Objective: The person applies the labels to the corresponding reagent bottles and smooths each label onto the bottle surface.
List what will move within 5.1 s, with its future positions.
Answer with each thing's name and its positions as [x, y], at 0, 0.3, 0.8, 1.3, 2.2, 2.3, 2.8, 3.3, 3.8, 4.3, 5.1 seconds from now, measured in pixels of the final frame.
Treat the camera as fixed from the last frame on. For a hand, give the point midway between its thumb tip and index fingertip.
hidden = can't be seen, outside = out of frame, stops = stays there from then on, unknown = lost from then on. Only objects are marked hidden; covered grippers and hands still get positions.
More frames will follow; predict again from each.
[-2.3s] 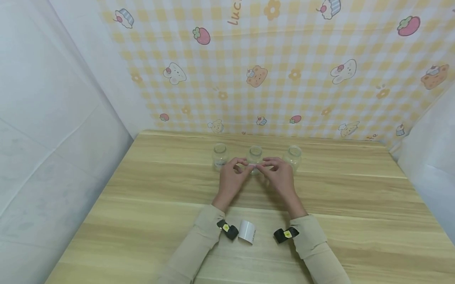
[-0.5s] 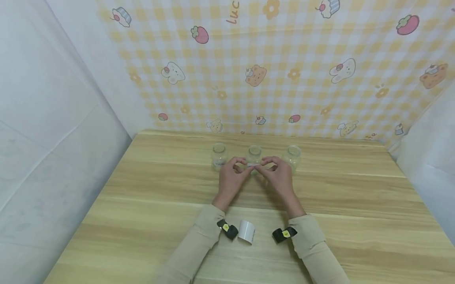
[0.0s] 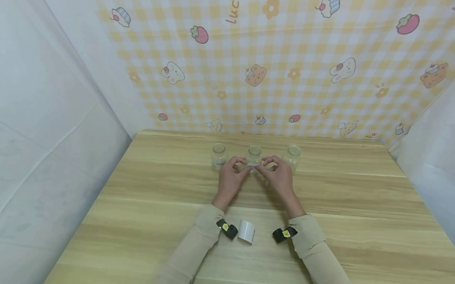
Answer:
left hand: [247, 166] [246, 166] [246, 165] [248, 165] [246, 165] [246, 165] [246, 165] [246, 166] [244, 167] [244, 168] [253, 187]

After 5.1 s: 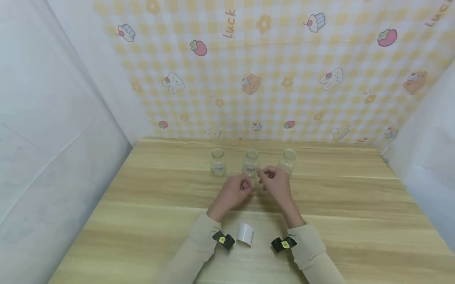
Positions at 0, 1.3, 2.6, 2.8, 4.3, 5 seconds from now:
curled white label backing sheet: [245, 234] [243, 223] [254, 174] [251, 172] [260, 180] [260, 178]
left hand: [250, 189] [242, 228] [247, 177] [246, 176] [250, 186] [251, 190]
right hand: [256, 174] [252, 178] [256, 185] [255, 185] [263, 180] [262, 178]

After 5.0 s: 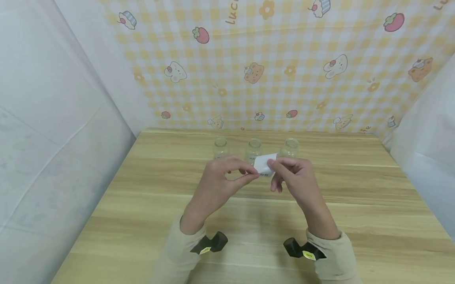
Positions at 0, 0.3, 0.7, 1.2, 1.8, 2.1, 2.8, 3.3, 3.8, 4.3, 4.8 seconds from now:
small white printed label: [264, 174] [267, 175] [267, 175] [266, 172] [264, 170] [263, 170] [262, 165] [278, 157] [295, 142] [293, 148] [292, 156]
curled white label backing sheet: [264, 165] [266, 164] [267, 163] [267, 163] [267, 161] [247, 207] [238, 221] [238, 221] hidden hidden hidden
left hand: [255, 177] [256, 180] [257, 178] [256, 176] [253, 170] [254, 168] [253, 164] [268, 156] [287, 143] [286, 149] [286, 156]
right hand: [266, 166] [268, 166] [268, 165] [268, 165] [267, 165] [248, 208] [268, 171] [286, 157] [302, 145] [297, 150] [295, 158]

